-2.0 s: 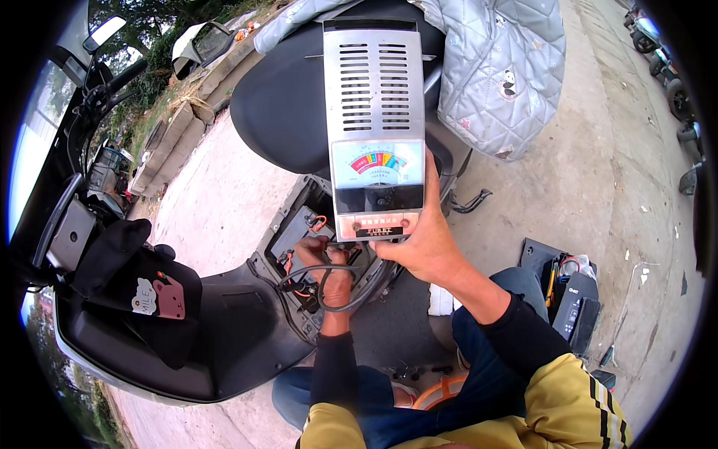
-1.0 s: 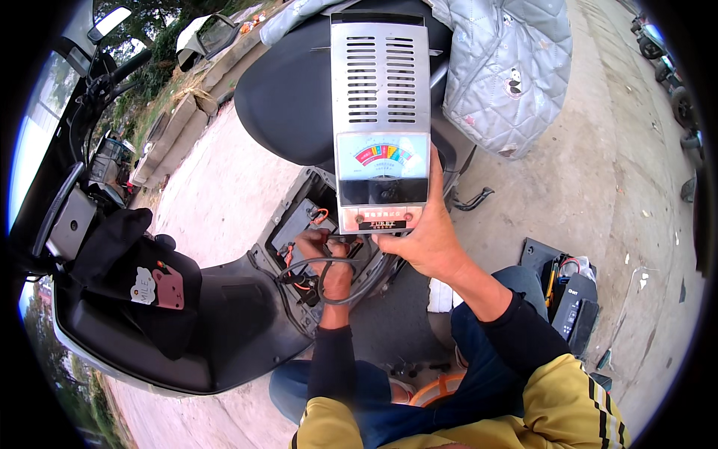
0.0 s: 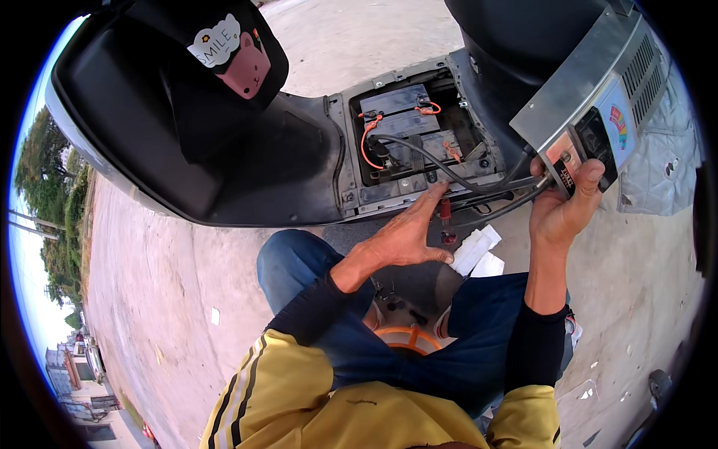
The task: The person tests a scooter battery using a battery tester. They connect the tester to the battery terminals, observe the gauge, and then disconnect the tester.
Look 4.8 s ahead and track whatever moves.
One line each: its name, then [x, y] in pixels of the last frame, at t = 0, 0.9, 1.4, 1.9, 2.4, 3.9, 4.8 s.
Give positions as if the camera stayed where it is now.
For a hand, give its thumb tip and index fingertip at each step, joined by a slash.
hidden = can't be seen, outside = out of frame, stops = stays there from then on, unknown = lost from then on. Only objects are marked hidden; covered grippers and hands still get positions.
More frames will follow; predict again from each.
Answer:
silver battery load tester: [597, 107] [575, 124] [563, 122] [558, 122] [573, 151] [564, 151] [558, 136]
black tester clamp with cable: [379, 149] [372, 150] [369, 123] [369, 100] [409, 78] [449, 94] [446, 98]
left hand: [449, 250]/[444, 188] [354, 135]/[379, 138] [327, 105]/[362, 97] [329, 81]/[361, 70] [385, 48]/[407, 52] [454, 80]/[459, 98] [455, 79]/[463, 91]
right hand: [600, 167]/[566, 137] [589, 196]/[579, 157] [564, 179]/[551, 177] [558, 186]/[538, 174] [574, 220]/[552, 199] [574, 207]/[536, 197] [569, 199]/[558, 169]

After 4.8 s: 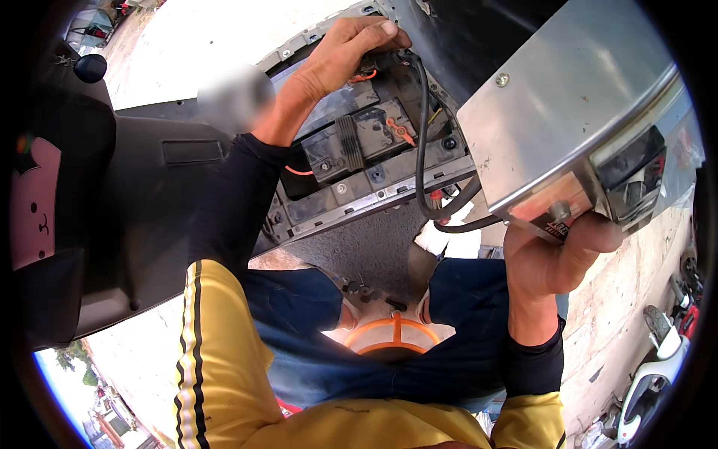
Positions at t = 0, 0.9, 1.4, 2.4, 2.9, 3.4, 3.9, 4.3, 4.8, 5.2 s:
silver battery load tester: [583, 129] [616, 84] [614, 79] [549, 91] [529, 104] [529, 87] [533, 92] [541, 96] [552, 81] [540, 9]
red tester clamp with cable: [436, 204] [395, 232] [366, 250] [279, 75] [281, 92] [280, 95] [283, 86] [280, 82] [287, 78] [288, 82]
black tester clamp with cable: [379, 61] [357, 72] [357, 72] [357, 72] [357, 72] [357, 72] [357, 72] [357, 72] [357, 72] hidden
left hand: [391, 27]/[405, 41] [436, 257]/[427, 252] [357, 278]/[361, 235] [278, 57]/[289, 54] [279, 63]/[295, 72] [274, 67]/[293, 77] [272, 69]/[294, 63] [268, 67]/[291, 60] [276, 66]/[297, 58] [277, 68]/[295, 63]
right hand: [595, 244]/[580, 184] [578, 172]/[586, 121] [583, 183]/[581, 128] [540, 181]/[540, 102] [522, 196]/[518, 123] [487, 187]/[502, 118] [478, 183]/[498, 114] [438, 219]/[483, 122] [416, 205]/[479, 106] [412, 204]/[551, 68]

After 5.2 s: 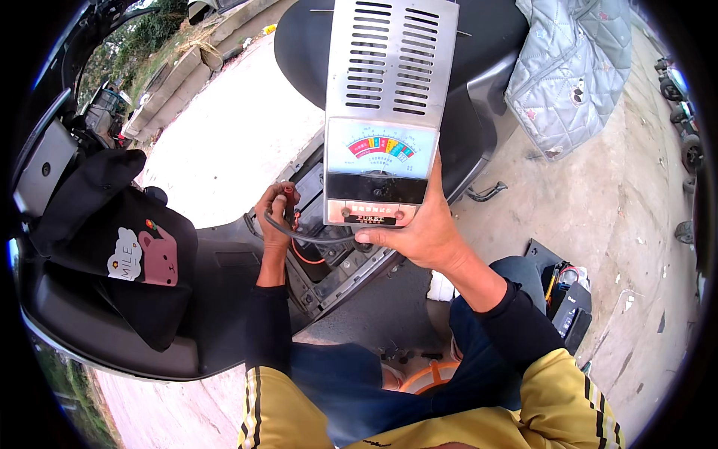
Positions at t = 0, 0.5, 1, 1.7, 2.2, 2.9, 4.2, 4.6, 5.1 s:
silver battery load tester: [387, 112] [383, 103] [383, 103] [386, 102] [387, 102] [386, 102] [412, 121] [417, 126] [418, 127]
left hand: [282, 194]/[291, 188] [282, 193]/[291, 186] [280, 193]/[291, 185] [282, 193]/[293, 186] [282, 193]/[294, 185] [283, 194]/[295, 186] [427, 329]/[422, 281] [421, 326]/[418, 277] [417, 330]/[417, 283]
right hand: [363, 238]/[418, 133] [361, 240]/[425, 135] [366, 230]/[428, 134] [372, 226]/[429, 133] [371, 227]/[430, 133] [373, 227]/[429, 136] [440, 194]/[430, 156] [452, 188]/[432, 154] [456, 184]/[435, 154]

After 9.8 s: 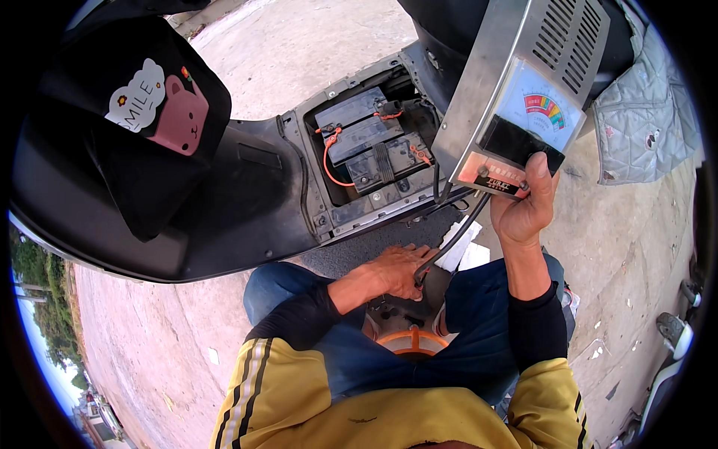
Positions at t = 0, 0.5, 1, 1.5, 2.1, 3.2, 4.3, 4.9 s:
silver battery load tester: [524, 92] [524, 92] [526, 91] [537, 88] [494, 93] [480, 92] [480, 62] [475, 60]
red tester clamp with cable: [420, 278] [419, 278] [420, 278] [421, 253] [322, 128] [334, 110] [336, 117] [336, 117]
left hand: [419, 296]/[438, 249] [417, 297]/[436, 249] [418, 297]/[437, 249] [411, 276]/[437, 239] [318, 123]/[327, 105] [329, 97]/[342, 93] [329, 104]/[343, 97] [330, 104]/[344, 97]

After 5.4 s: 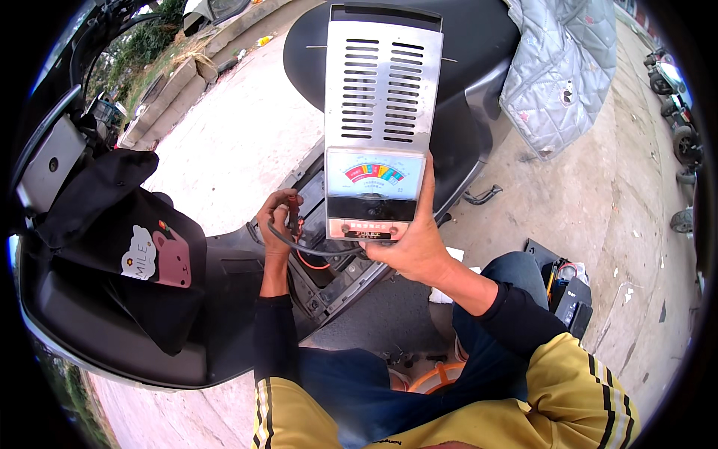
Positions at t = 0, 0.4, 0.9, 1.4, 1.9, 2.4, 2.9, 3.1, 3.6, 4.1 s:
right hand: [369, 242]/[421, 151] [369, 242]/[420, 151] [368, 243]/[420, 151] [369, 243]/[420, 151] [368, 243]/[420, 152] [368, 244]/[418, 151] [355, 254]/[417, 154] [355, 256]/[416, 153] unknown

